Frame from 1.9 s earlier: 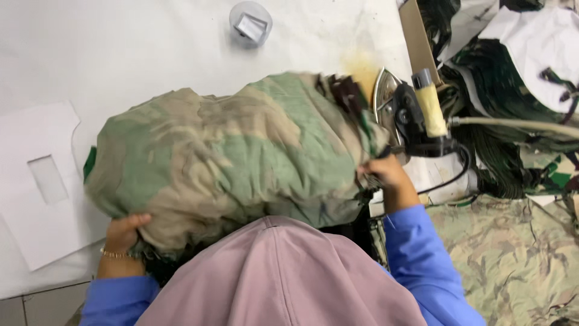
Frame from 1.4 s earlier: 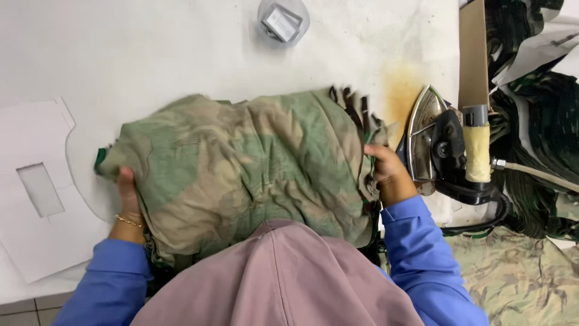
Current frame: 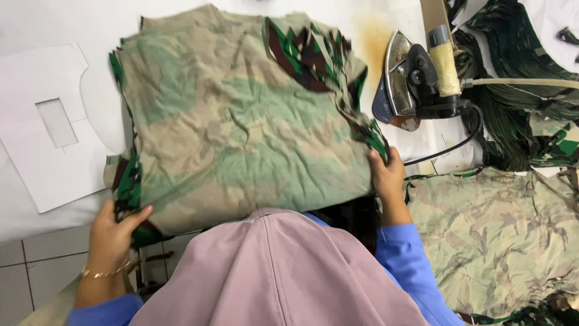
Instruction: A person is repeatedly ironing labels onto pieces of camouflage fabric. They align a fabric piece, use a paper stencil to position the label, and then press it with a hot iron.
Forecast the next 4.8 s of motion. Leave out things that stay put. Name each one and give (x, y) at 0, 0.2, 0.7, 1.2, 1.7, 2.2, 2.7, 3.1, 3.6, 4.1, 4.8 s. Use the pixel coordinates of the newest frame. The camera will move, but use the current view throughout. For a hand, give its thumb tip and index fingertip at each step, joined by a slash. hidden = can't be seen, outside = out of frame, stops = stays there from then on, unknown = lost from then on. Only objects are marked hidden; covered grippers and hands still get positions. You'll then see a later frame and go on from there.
stack of camouflage fabric pieces: (246, 127) (240, 123) (239, 92) (243, 98) (241, 100) (246, 95) (243, 95) (249, 102) (249, 100) (247, 108) (246, 116)
left hand: (154, 208)/(135, 202) (167, 207)/(148, 201) (207, 106)/(200, 87) (230, 76)/(224, 35) (232, 75)/(222, 27) (220, 63)/(212, 70) (246, 61)/(228, 60) (211, 27)/(221, 30) (213, 92)/(220, 70) (210, 90)/(197, 62) (180, 122)/(182, 105)
right hand: (370, 149)/(380, 156) (350, 160)/(363, 162) (274, 102)/(263, 78) (289, 49)/(285, 24) (257, 54)/(255, 52) (281, 91)/(273, 60) (271, 91)/(268, 86) (277, 94)/(268, 88) (297, 87)/(293, 71) (301, 51)/(300, 48) (337, 98)/(323, 67)

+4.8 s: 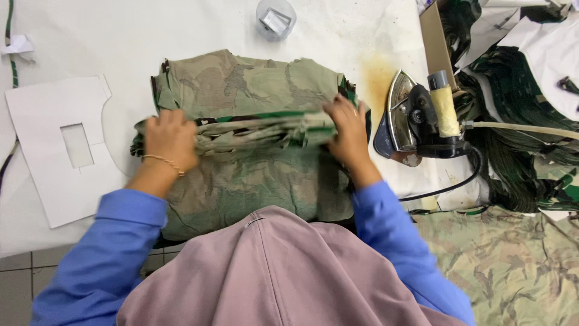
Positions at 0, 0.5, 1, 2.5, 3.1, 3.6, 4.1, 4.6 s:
stack of camouflage fabric pieces: (249, 149) (273, 239) (274, 157) (263, 131) (258, 172) (260, 173) (267, 175) (273, 177)
camouflage fabric panel with neckline: hidden hidden hidden hidden (250, 163) (248, 172) (265, 174) (268, 175)
left hand: (187, 151)/(190, 136) (157, 273)/(143, 230) (174, 152)/(181, 130) (176, 73)/(155, 40) (179, 238)/(183, 233) (181, 220)/(140, 207) (200, 216)/(169, 211) (215, 217)/(199, 209)
right hand: (336, 136)/(323, 108) (452, 298)/(453, 241) (386, 138)/(402, 114) (369, 62)/(375, 44) (335, 227)/(331, 204) (337, 195)/(360, 187) (357, 187)/(371, 169) (345, 158)/(355, 160)

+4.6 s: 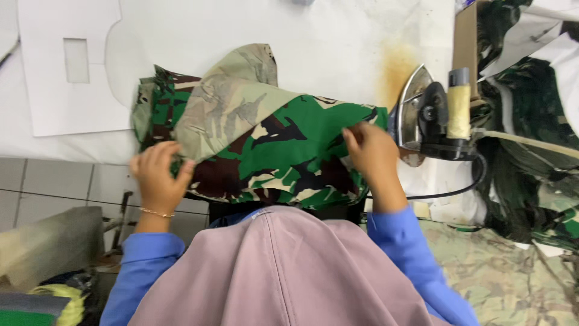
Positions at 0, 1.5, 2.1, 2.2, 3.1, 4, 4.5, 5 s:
camouflage fabric panel with neckline: (258, 131) (308, 69) (272, 53) (272, 55) (270, 74) (278, 66) (271, 62) (269, 67)
left hand: (195, 160)/(180, 149) (215, 10)/(215, 9) (205, 21)/outside (208, 30)/(188, 4) (192, 73)/(190, 76) (212, 9)/outside (193, 53)/(186, 49) (188, 59)/(186, 48)
right hand: (342, 133)/(352, 138) (436, 30)/(439, 42) (362, 48)/(368, 25) (360, 56)/(380, 45) (359, 98)/(356, 99) (351, 40)/(372, 28) (360, 76)/(369, 72) (355, 91)/(368, 81)

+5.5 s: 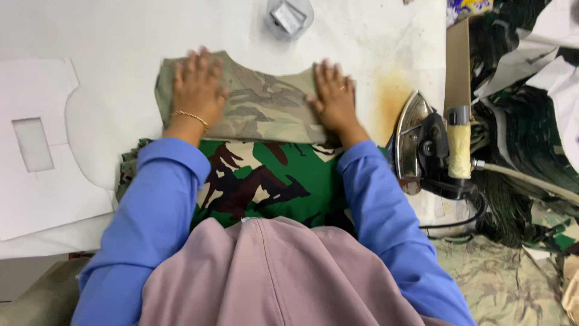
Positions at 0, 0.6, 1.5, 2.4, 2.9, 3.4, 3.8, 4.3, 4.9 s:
white paper stencil: (27, 148) (27, 148) (27, 148) outside (267, 112) (267, 100) (48, 56) (45, 51) (45, 51)
left hand: (228, 89)/(219, 57) (243, 106)/(239, 79) (243, 112)/(241, 88) (40, 223)/(7, 215) (187, 140)/(155, 115) (210, 101)/(210, 78) (24, 121)/(16, 120) (185, 120)/(158, 95) (176, 111)/(170, 92)
right hand: (307, 96)/(316, 66) (341, 92)/(343, 72) (276, 118)/(271, 89) (258, 197)/(254, 174) (327, 117)/(337, 101) (323, 103)/(335, 84) (349, 121)/(368, 109) (353, 126)/(368, 115) (354, 134)/(369, 118)

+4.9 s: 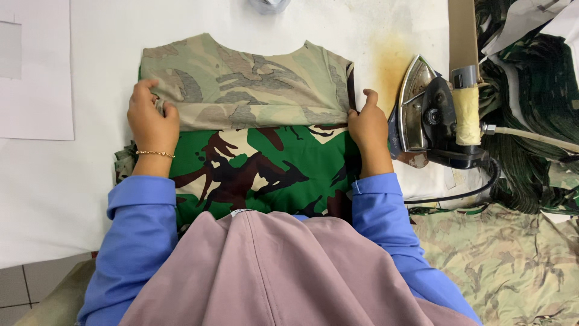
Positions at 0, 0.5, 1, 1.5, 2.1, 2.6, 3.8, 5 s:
camouflage fabric panel with neckline: (249, 91) (248, 92) (250, 91) (249, 93) (244, 90) (268, 101) (255, 88) (250, 87)
white paper stencil: (25, 60) (25, 60) (25, 60) (25, 60) (11, 31) (220, 41) (31, 40) (31, 40)
left hand: (164, 106)/(154, 86) (163, 116)/(155, 98) (162, 88)/(169, 75) (35, 91)/outside outside (140, 57)/(113, 36) (186, 40)/(183, 37) (212, 125)/(202, 125)
right hand: (352, 112)/(368, 93) (347, 108)/(364, 91) (318, 84)/(335, 61) (323, 85)/(331, 68) (326, 81)/(335, 62) (350, 75)/(351, 60) (347, 48)/(351, 47) (302, 122)/(308, 118)

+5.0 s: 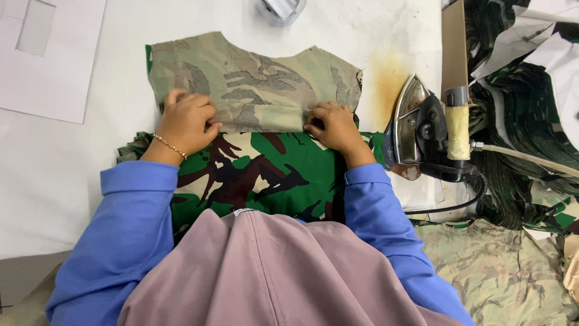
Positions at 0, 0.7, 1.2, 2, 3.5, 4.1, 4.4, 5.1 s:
white paper stencil: (43, 34) (43, 34) (43, 34) (43, 34) (267, 86) stops
left hand: (219, 126)/(210, 126) (255, 79)/(249, 48) (260, 91)/(260, 67) (98, 87)/(50, 78) (218, 88)/(199, 66) (218, 93)/(199, 72) (217, 92)/(200, 71) (241, 102)/(236, 84)
right hand: (306, 129)/(312, 125) (309, 57)/(309, 55) (278, 84)/(284, 56) (323, 108)/(347, 82) (320, 92)/(328, 74) (319, 95)/(327, 77) (319, 95)/(327, 76) (280, 4)/outside

